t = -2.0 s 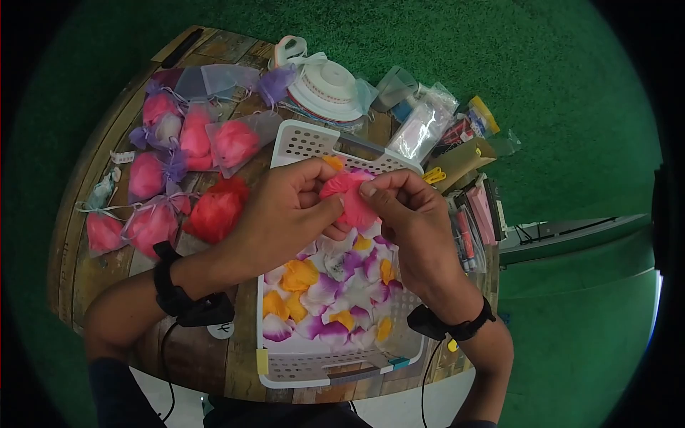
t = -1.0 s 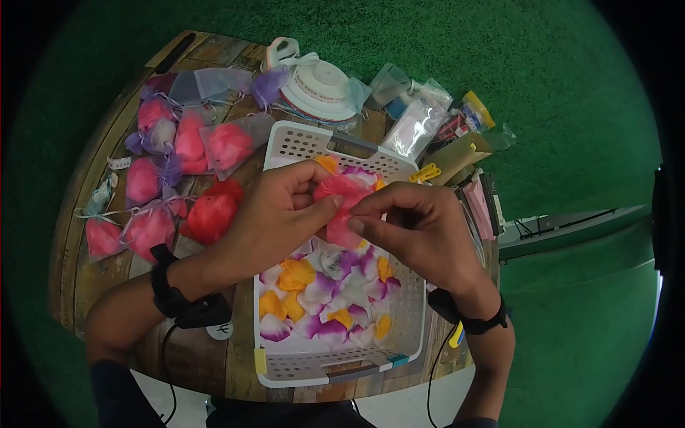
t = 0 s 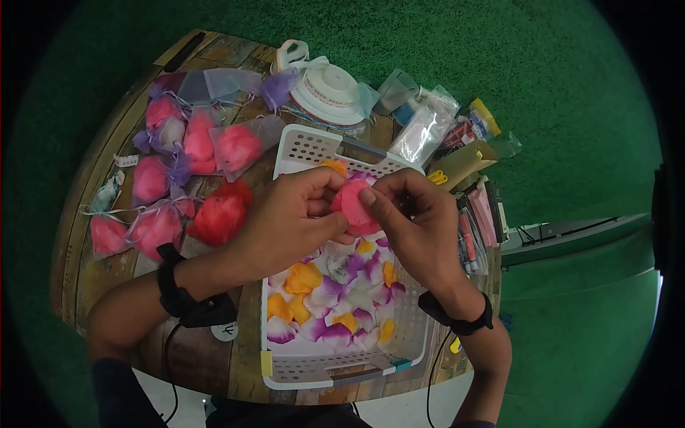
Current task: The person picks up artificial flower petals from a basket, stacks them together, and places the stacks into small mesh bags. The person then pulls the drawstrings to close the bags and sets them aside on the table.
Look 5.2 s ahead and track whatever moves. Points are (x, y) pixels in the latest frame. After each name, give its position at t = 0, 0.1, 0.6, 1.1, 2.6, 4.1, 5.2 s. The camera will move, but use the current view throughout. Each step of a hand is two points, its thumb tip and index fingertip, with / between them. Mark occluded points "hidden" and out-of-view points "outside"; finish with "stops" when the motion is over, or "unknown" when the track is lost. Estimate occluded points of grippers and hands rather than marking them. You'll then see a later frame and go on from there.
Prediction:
stack of pink petals: (355, 207) (358, 207) (358, 208) (362, 211) (363, 199) (375, 198) (364, 190)
left hand: (354, 213)/(358, 200) (354, 215)/(358, 201) (355, 214)/(356, 201) (351, 215)/(360, 203) (357, 200)/(365, 189) (353, 195)/(365, 184) (345, 184)/(355, 177)
right hand: (367, 196)/(373, 201) (370, 196)/(375, 202) (427, 159)/(426, 170) (379, 201)/(387, 197) (376, 207)/(381, 190) (380, 198)/(396, 207) (395, 228)/(389, 222)

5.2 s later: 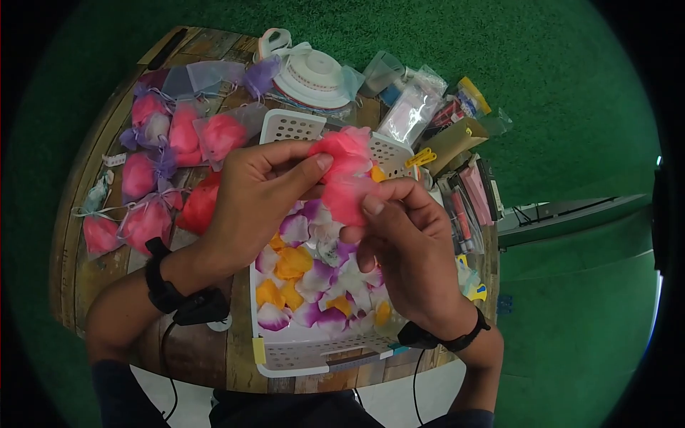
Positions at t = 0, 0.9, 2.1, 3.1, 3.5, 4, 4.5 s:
stack of pink petals: (344, 166) (358, 173) (364, 195) (361, 200) (371, 189) (354, 192) (346, 188)
left hand: (324, 161)/(335, 155) (346, 193)/(354, 170) (339, 199)/(354, 185) (348, 207)/(355, 193) (350, 192)/(358, 185) (343, 189)/(350, 180) (338, 189)/(346, 182)
right hand: (377, 202)/(371, 197) (365, 184)/(368, 175) (434, 169)/(422, 165) (369, 198)/(373, 191) (383, 187)/(383, 188) (385, 196)/(365, 194) (415, 190)/(404, 178)

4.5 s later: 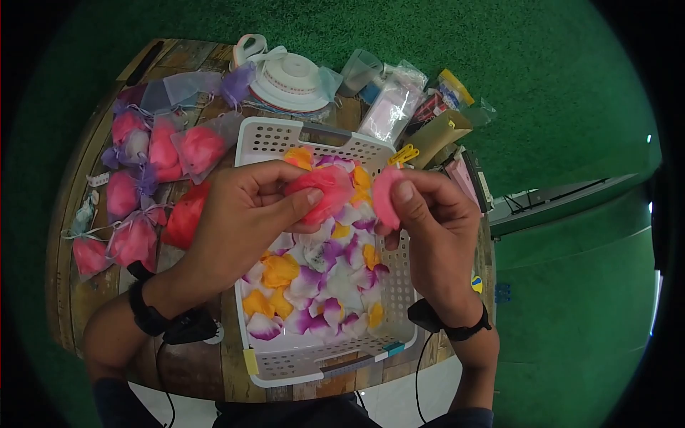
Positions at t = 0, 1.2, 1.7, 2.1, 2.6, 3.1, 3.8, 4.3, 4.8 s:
stack of pink petals: (322, 194) (324, 188) (302, 166) (303, 177) (302, 177) (300, 172) (307, 208) (314, 223) (261, 105)
pink petal: hidden hidden (322, 204) (322, 204) (333, 202) (347, 200) (315, 229) hidden hidden
left hand: (314, 195)/(323, 187) (316, 190)/(326, 173) (294, 162)/(301, 162) (298, 174)/(305, 171) (296, 175)/(303, 172) (297, 172)/(300, 170) (311, 209)/(321, 205) (323, 231)/(327, 233) (249, 98)/(262, 100)
right hand: (393, 192)/(382, 179) (344, 185)/(341, 175) (330, 208)/(342, 195) (339, 208)/(347, 203) (320, 214)/(329, 196) (356, 191)/(358, 187) (327, 218)/(326, 188) (331, 232)/(336, 211) (306, 169)/(308, 161)

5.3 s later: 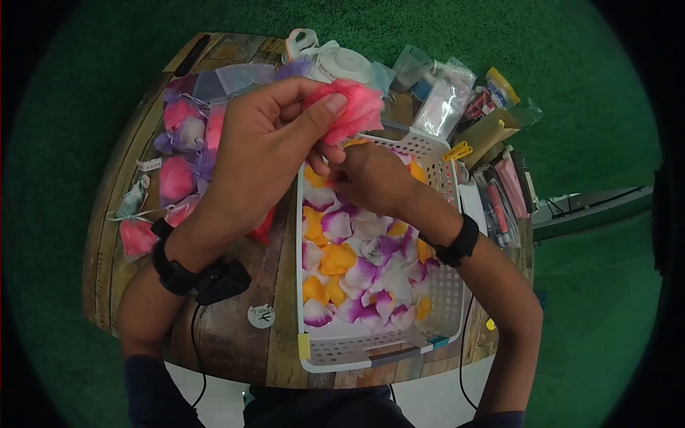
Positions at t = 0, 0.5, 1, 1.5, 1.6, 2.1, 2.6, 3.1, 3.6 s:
stack of pink petals: (347, 110) (349, 122) (366, 185) (353, 175) (359, 172) (358, 165) (356, 166) (362, 177) (368, 191)
pink petal: (363, 164) (405, 136) (379, 176) (352, 239) (348, 250) (348, 250) (349, 258) (381, 231) (384, 234)
left hand: (340, 102)/(346, 104) (349, 117)/(351, 122) (374, 178)/(376, 182) (367, 167)/(368, 174) (367, 164)/(367, 169) (360, 158)/(360, 161) (358, 161)/(360, 162) (364, 170)/(366, 173) (366, 188)/(370, 185)
right hand: (341, 190)/(343, 181) (419, 136)/(400, 133) (396, 172)/(393, 165) (375, 179)/(371, 166) (388, 174)/(383, 165) (355, 248)/(364, 242) (361, 256)/(370, 244) (385, 235)/(400, 224) (397, 237)/(402, 227)

